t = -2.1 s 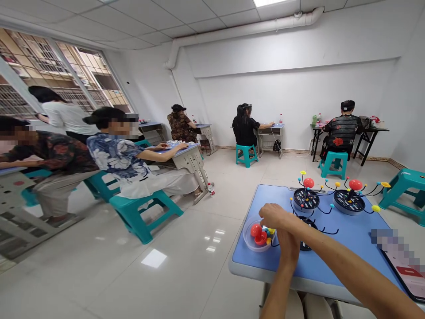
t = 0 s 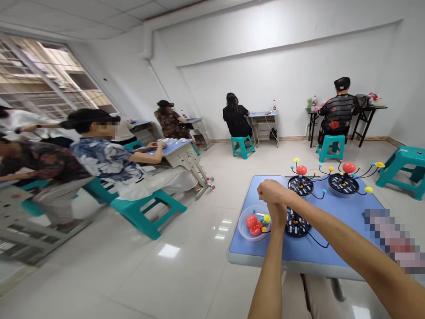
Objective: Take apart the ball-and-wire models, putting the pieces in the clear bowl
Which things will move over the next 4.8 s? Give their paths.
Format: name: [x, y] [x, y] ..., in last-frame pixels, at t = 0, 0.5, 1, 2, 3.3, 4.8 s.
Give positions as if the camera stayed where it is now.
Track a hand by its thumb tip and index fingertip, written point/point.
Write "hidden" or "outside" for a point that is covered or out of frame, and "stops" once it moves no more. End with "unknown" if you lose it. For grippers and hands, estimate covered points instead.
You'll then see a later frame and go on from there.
short black wire arm: hidden hidden [285, 198] [289, 199] [288, 292] [300, 287]
left hand: [280, 197]/[282, 195] [286, 231]/[290, 218] [291, 228]/[294, 218] [294, 215]/[296, 207] [283, 300]/[287, 288] [294, 302]/[290, 290]
right hand: [263, 197]/[263, 197] [255, 213]/[256, 209] unknown

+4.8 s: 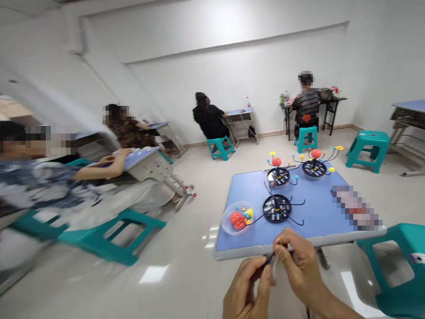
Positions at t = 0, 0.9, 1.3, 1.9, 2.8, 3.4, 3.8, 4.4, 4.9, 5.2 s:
short black wire arm: [272, 257] [225, 224] [232, 219] hidden hidden hidden hidden hidden hidden hidden
short black wire arm: hidden hidden hidden hidden [272, 201] [269, 205] [253, 222] [240, 234] [213, 231] [229, 219]
left hand: [267, 270]/[264, 262] [227, 226]/[232, 220] [230, 224]/[234, 215] [270, 215]/[274, 208] [273, 206]/[277, 206] [268, 207]/[269, 200] [249, 220]/[254, 215] [244, 235]/[249, 231] [207, 238]/[212, 232] [226, 225]/[233, 217]
right hand: [278, 245]/[278, 258] [241, 208]/[239, 211] unknown

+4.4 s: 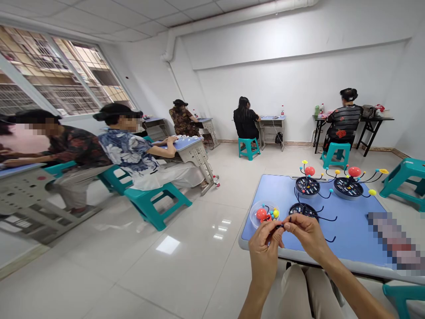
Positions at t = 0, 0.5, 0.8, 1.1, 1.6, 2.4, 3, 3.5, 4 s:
short black wire arm: [278, 225] [251, 216] [259, 211] hidden hidden hidden hidden hidden hidden
short black wire arm: hidden hidden hidden hidden hidden [304, 200] [296, 200] [230, 198] [256, 209]
left hand: [283, 226]/[285, 225] [246, 220]/[249, 216] [257, 215]/[262, 210] [258, 214]/[261, 209] [303, 216]/[305, 213] [304, 212]/[306, 213] [296, 204]/[295, 204] [239, 201]/[239, 207] [258, 209]/[260, 215]
right hand: [284, 223]/[283, 230] [291, 202]/[293, 212] [269, 209]/[272, 211] [273, 205]/[277, 208] [305, 203]/[308, 208] [309, 201]/[307, 205] [305, 208]/[307, 217] [296, 217]/[294, 223] [269, 206]/[272, 208]

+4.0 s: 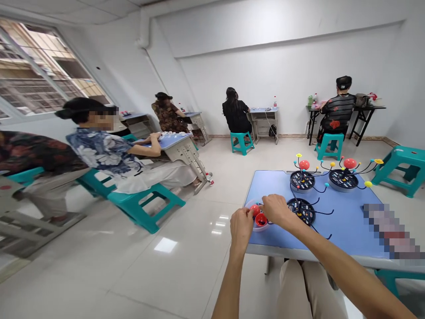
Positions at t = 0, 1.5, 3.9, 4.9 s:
bent black wire arm: [315, 202] [299, 204] [253, 209] hidden
left hand: [250, 210]/[252, 216] [298, 208]/[302, 206] [251, 212]/[251, 206] [298, 210]/[300, 206]
right hand: [262, 206]/[265, 207] [305, 204]/[301, 207] [261, 210]/[266, 210] [306, 207]/[299, 207]

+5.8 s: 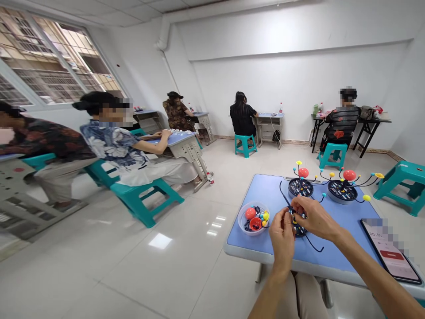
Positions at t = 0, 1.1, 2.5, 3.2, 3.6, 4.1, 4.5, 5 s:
curved black wire arm: [283, 193] [249, 229] hidden hidden hidden hidden hidden hidden
long black wire arm: [321, 228] [321, 228] hidden hidden [304, 211] [290, 216] [273, 222] [270, 246]
black plastic connector: hidden hidden hidden hidden hidden hidden [289, 220] [284, 240]
left hand: [288, 212]/[291, 210] [248, 222]/[254, 227] [283, 227]/[288, 227] [295, 219]/[297, 220] [296, 219]/[298, 221] [288, 216]/[290, 218] [264, 218]/[267, 221] [269, 248]/[271, 247]
right hand: [298, 214]/[294, 212] [266, 240]/[264, 245] [310, 220]/[309, 222] [307, 217]/[305, 223] [309, 208]/[308, 216] [296, 217]/[294, 226] [311, 224]/[314, 214] [292, 235]/[287, 240]

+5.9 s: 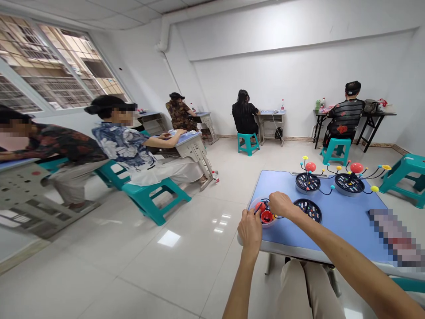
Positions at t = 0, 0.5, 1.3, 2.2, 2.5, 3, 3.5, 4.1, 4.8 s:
long black wire arm: [284, 216] [284, 216] [284, 216] [280, 202] [276, 203] [287, 210] [287, 220] [199, 222] [258, 200]
black plastic connector: hidden hidden hidden [304, 205] [312, 200] [316, 206] [311, 223] [310, 254] [273, 212]
left hand: [257, 211]/[256, 212] [291, 227]/[293, 225] [299, 211]/[301, 208] [298, 201]/[298, 198] [298, 203]/[300, 198] [314, 212]/[320, 202] [285, 218]/[284, 219] [220, 214]/[219, 225] [255, 208]/[257, 203]
right hand: [271, 205]/[271, 206] [327, 193]/[324, 200] [307, 211]/[306, 212] [306, 210]/[306, 213] [317, 197]/[313, 203] [324, 204]/[317, 206] [318, 220]/[314, 224] [318, 265]/[309, 270] [273, 210]/[275, 211]

